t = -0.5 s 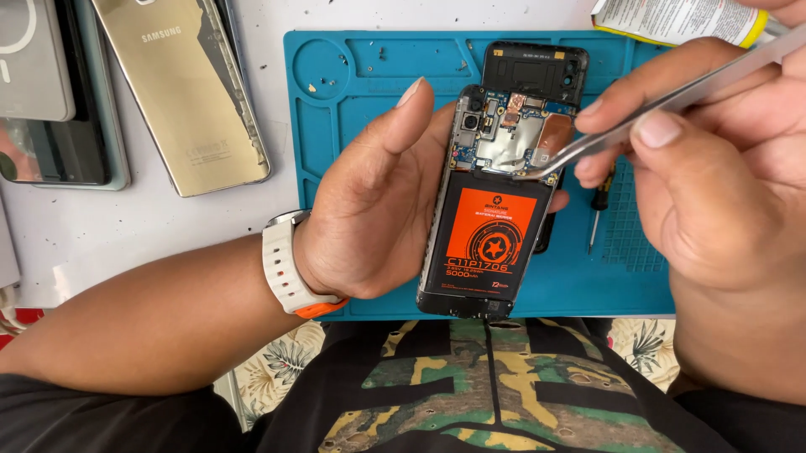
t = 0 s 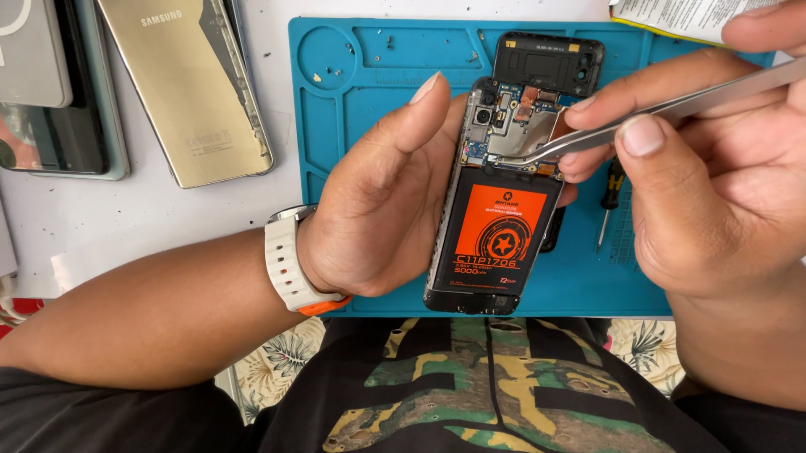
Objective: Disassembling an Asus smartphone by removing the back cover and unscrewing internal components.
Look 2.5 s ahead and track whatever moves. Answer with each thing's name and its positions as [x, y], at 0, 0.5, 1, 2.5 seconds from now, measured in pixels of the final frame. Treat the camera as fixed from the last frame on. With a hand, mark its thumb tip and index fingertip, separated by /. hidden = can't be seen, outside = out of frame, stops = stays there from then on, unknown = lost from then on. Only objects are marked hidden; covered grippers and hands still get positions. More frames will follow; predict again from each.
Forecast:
curved metal tweezers: [655, 116] [643, 108] [636, 139] [649, 138]
left hand: [436, 82]/[568, 118] [433, 80]/[568, 120] [447, 83]/[573, 101] [448, 76]/[563, 102]
right hand: [643, 114]/[722, 33] [633, 116]/[689, 62] [648, 151]/[723, 48] [681, 134]/[634, 119]

